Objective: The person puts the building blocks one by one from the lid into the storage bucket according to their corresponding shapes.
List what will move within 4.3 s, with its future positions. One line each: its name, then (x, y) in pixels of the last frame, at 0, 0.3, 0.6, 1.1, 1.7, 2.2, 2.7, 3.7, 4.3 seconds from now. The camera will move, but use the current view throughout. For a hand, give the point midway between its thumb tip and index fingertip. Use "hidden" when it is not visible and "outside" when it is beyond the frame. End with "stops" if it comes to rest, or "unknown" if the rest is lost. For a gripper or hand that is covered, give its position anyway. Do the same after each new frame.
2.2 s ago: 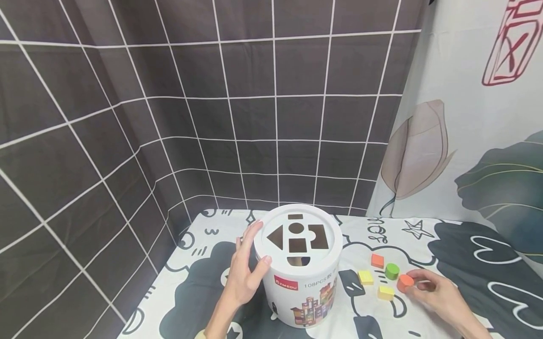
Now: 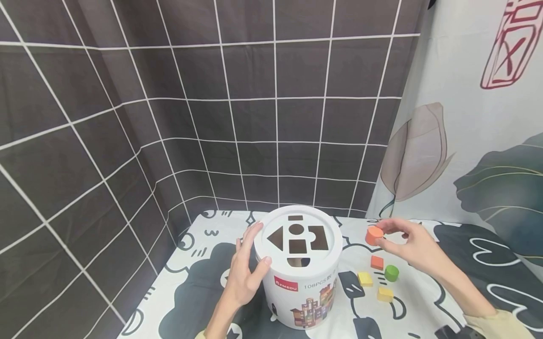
orange cylinder block: (374, 235) (366, 229) (357, 223) (335, 216) (308, 218) (298, 221) (296, 246) hidden hidden
right hand: (380, 237) (372, 230) (364, 224) (342, 218) (314, 218) (303, 222) (305, 224) (374, 231) (395, 247)

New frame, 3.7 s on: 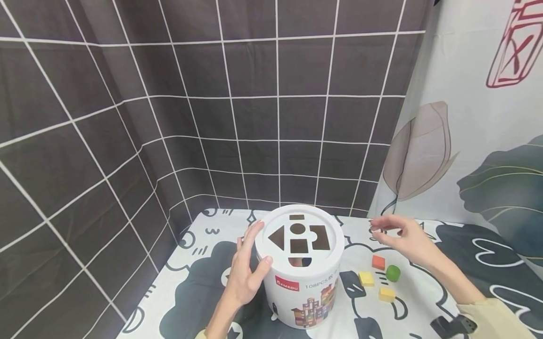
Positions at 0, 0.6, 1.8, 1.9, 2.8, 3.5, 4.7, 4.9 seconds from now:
green cylinder block: (393, 273) (393, 273) (393, 273) (393, 273) (393, 274) (393, 273) (392, 256) (391, 254)
right hand: (376, 231) (397, 248) (404, 268) (404, 269) (399, 272) (400, 275) (397, 256) (395, 254)

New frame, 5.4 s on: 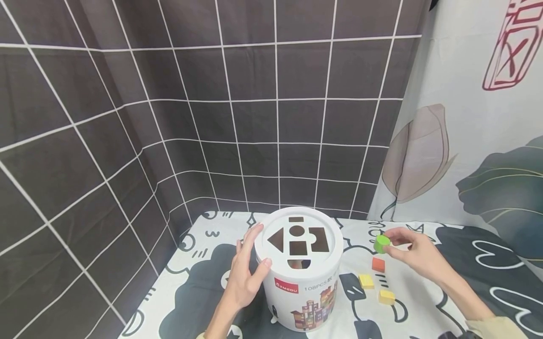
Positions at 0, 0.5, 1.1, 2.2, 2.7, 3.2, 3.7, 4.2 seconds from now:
green cylinder block: (382, 244) (369, 229) (356, 217) (318, 216) (307, 220) (298, 223) (296, 226) hidden
right hand: (387, 243) (374, 230) (362, 219) (325, 216) (312, 220) (305, 223) (305, 224) (323, 218)

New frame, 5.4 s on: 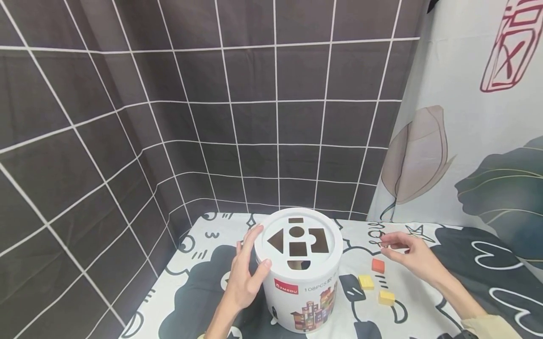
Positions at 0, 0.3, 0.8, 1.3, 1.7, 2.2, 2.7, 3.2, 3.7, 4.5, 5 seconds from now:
orange square block: (378, 266) (378, 266) (378, 266) (378, 266) (378, 266) (378, 266) (378, 266) (379, 267) (378, 259) (373, 242) (360, 233)
right hand: (386, 247) (388, 253) (389, 261) (388, 266) (385, 267) (385, 266) (386, 269) (386, 269) (385, 263) (381, 243) (369, 236)

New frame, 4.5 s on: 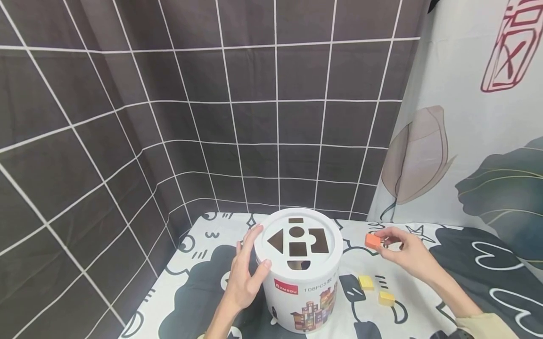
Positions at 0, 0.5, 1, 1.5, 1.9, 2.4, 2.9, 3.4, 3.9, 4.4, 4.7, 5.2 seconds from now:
orange square block: (373, 242) (360, 233) (342, 230) (323, 233) (310, 235) (301, 239) (298, 244) hidden hidden hidden hidden hidden
right hand: (381, 243) (369, 236) (351, 232) (331, 235) (318, 239) (310, 241) (306, 246) (321, 235) (366, 241) (391, 269) (399, 284) (397, 297)

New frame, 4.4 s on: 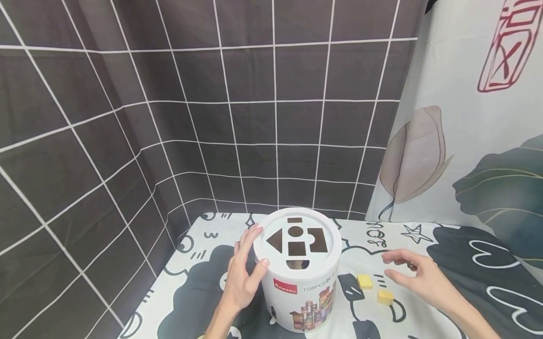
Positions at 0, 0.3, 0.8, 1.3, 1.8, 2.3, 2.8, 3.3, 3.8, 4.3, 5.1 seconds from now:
yellow rectangular block: (385, 298) (385, 298) (385, 298) (385, 298) (385, 297) (386, 297) (388, 277) (385, 254) (374, 238) (361, 226) (331, 213)
right hand: (389, 268) (397, 283) (395, 295) (393, 299) (395, 299) (396, 299) (397, 278) (394, 254) (384, 239) (373, 226) (342, 212)

